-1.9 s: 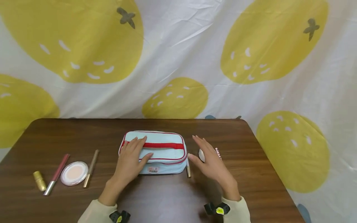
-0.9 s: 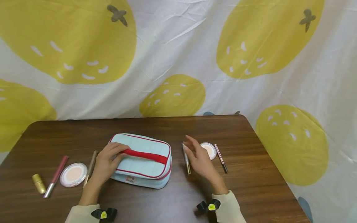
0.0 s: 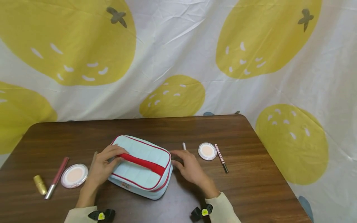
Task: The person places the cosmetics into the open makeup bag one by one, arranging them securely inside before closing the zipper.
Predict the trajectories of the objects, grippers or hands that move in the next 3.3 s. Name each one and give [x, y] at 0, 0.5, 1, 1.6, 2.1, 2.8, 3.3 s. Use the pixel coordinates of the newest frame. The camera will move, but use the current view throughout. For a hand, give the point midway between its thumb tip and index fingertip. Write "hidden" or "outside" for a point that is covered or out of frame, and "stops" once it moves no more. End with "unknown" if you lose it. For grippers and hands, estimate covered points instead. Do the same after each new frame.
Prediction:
light blue makeup bag with red trim: [139, 167] [140, 168] [140, 167] [141, 167] [141, 165] [141, 160] [138, 157]
left hand: [131, 154] [131, 154] [132, 152] [132, 149] [132, 147] [134, 143] [134, 138]
right hand: [173, 154] [175, 158] [178, 157] [179, 157] [179, 158] stops

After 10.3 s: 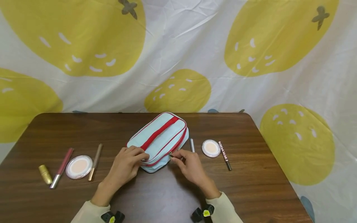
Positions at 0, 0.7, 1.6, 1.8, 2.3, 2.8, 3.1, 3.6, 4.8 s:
light blue makeup bag with red trim: [158, 142] [149, 140] [146, 139] [146, 139] [149, 138] [149, 138] [150, 137] [153, 136] [154, 135]
left hand: [150, 157] [157, 158] [147, 158] [142, 158] [142, 154] [143, 152] [145, 150] [153, 153] [145, 146]
right hand: [174, 155] [169, 160] [169, 160] [169, 160] [169, 160] [165, 163] [163, 163] [168, 157] [177, 152]

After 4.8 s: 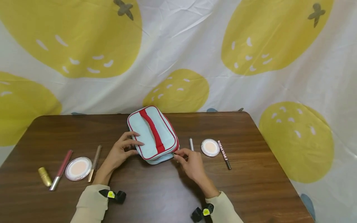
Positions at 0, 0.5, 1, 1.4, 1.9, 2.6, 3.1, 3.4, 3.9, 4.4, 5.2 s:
left hand: [144, 146] [146, 148] [148, 150] [149, 150] [152, 148] [155, 147] [155, 147] [153, 148] [146, 152] [159, 146] [157, 137]
right hand: [177, 152] [177, 153] [176, 154] [177, 154] [174, 156] [162, 160] [163, 160] [168, 158] [181, 145] stops

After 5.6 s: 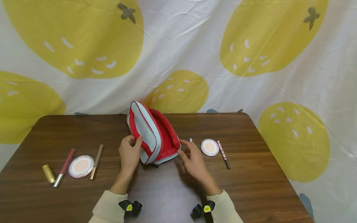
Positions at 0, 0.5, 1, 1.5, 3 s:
light blue makeup bag with red trim: [153, 135] [150, 138] [150, 146] [147, 149] hidden
left hand: [144, 136] [134, 140] [132, 146] [125, 147] unknown

